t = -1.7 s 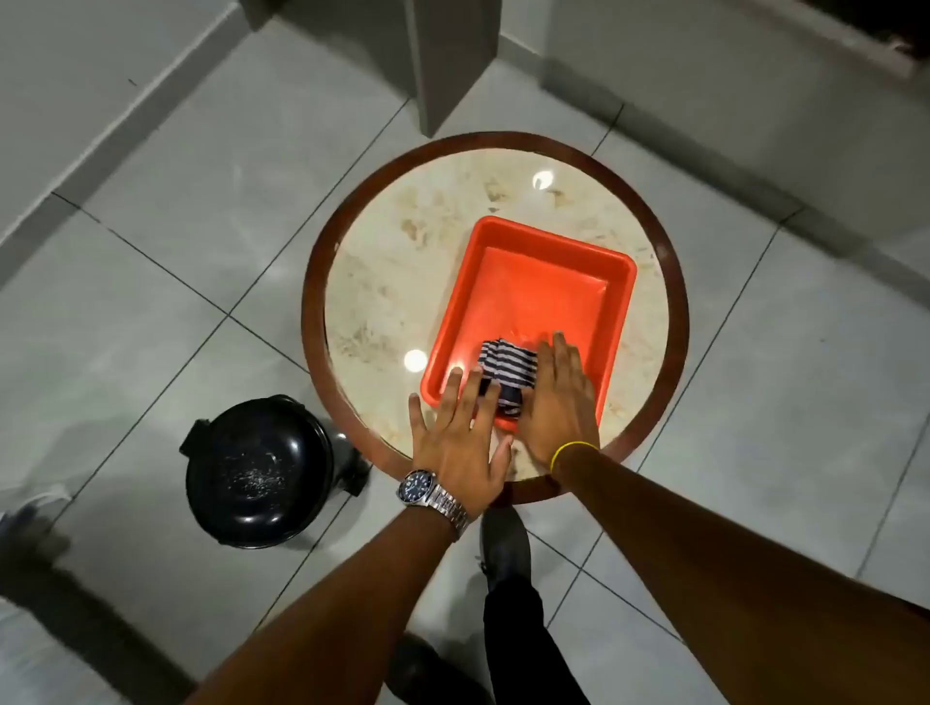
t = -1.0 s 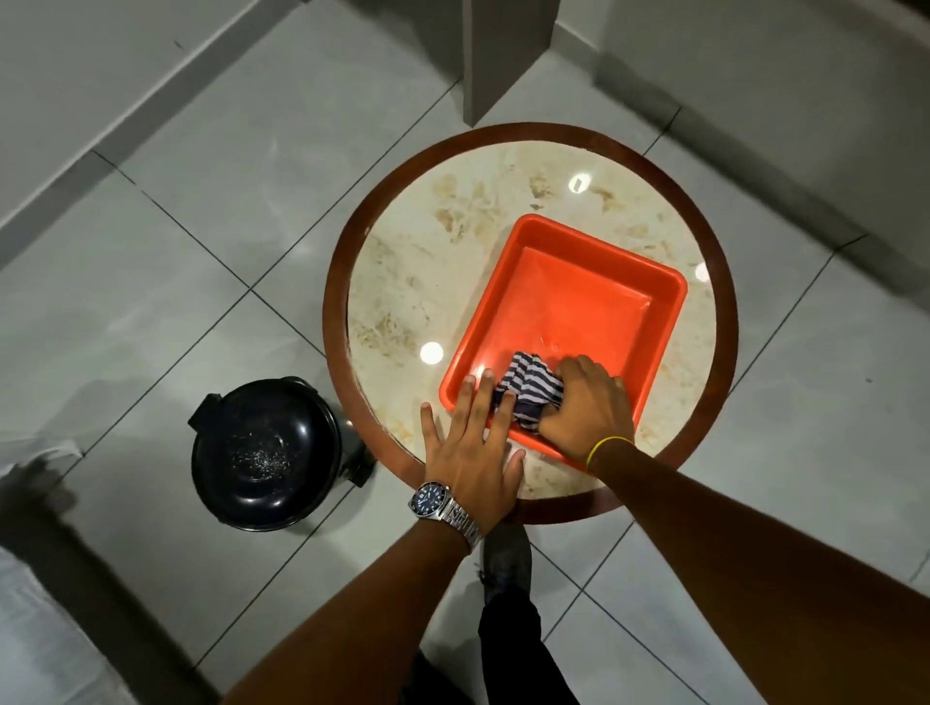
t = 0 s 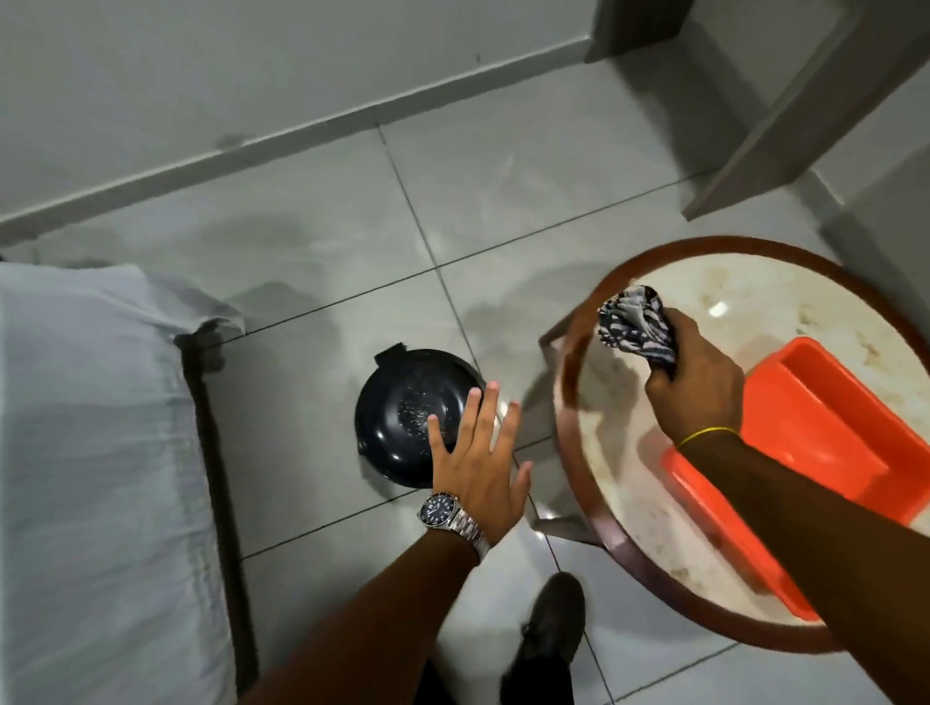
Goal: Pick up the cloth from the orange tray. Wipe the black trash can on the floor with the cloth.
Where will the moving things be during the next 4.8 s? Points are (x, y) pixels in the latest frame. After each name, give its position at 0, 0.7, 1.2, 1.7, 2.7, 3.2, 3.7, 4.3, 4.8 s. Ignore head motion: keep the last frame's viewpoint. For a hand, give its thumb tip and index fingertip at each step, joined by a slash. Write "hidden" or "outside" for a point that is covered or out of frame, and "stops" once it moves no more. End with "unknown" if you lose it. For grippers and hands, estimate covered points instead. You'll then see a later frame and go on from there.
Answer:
navy and white checked cloth: (636, 324) (396, 339) (382, 372) (371, 417) (402, 351) (436, 359) (424, 453) (449, 403) (417, 470)
left hand: (527, 465)/(507, 405) (393, 449)/(356, 409) (407, 452)/(356, 406) (405, 453)/(373, 410) (408, 457)/(354, 407) (412, 459)/(366, 396) (412, 465)/(373, 397) (415, 485)/(380, 402) (431, 394)/(403, 369)
right hand: (661, 373)/(666, 314) (425, 355)/(409, 315) (393, 396)/(381, 363) (394, 435)/(369, 414) (411, 370)/(408, 347) (443, 385)/(443, 352) (432, 493)/(420, 446) (449, 438)/(453, 394) (435, 501)/(407, 470)

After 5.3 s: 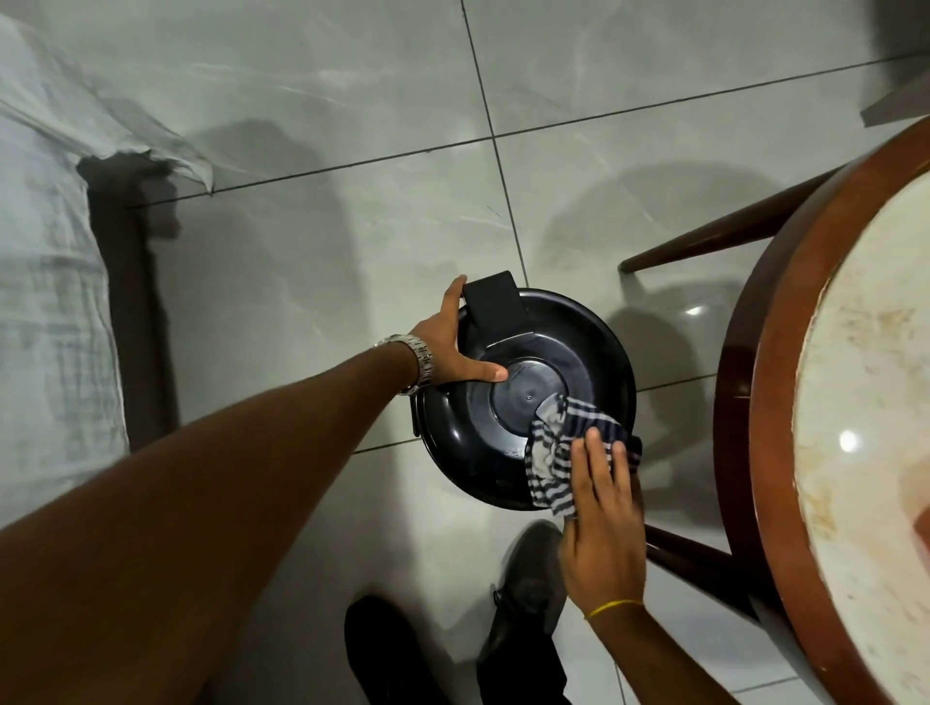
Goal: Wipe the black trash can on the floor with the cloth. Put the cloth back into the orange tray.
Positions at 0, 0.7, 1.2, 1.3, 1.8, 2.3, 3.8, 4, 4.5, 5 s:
navy and white checked cloth: (575, 451) (553, 349) (327, 567) (292, 576) (464, 565) (503, 412) (527, 370) (529, 389) (591, 417) outside
left hand: (503, 375)/(461, 276) (465, 374)/(418, 291) (470, 375)/(427, 310) (471, 377)/(431, 316) (469, 376)/(430, 318) (460, 380)/(428, 320) (461, 286)/(440, 321) (457, 295)/(438, 312) (529, 299)/(561, 356) outside
right hand: (575, 514)/(586, 438) (555, 407)/(564, 339) (359, 586)/(373, 521) (332, 585)/(324, 529) (482, 557)/(454, 563) (511, 405)/(565, 343) (516, 436)/(536, 384) (531, 434)/(529, 398) (666, 393)/(621, 359) outside

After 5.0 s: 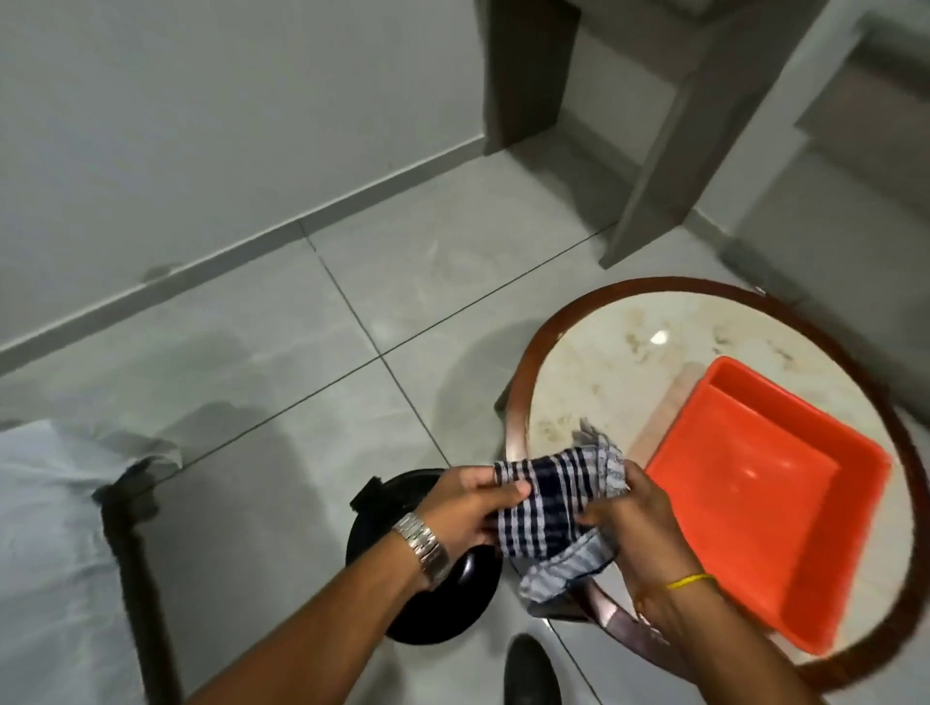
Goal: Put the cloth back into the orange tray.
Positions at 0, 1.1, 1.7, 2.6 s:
navy and white checked cloth: (561, 509) (859, 528) (807, 546) (754, 549)
left hand: (533, 494)/(530, 491) (852, 441)/(844, 449) (768, 455)/(769, 450) (716, 491)/(685, 487)
right hand: (582, 521)/(574, 458) (867, 580)/(899, 526) (907, 531)/(872, 511) (790, 569)/(796, 550)

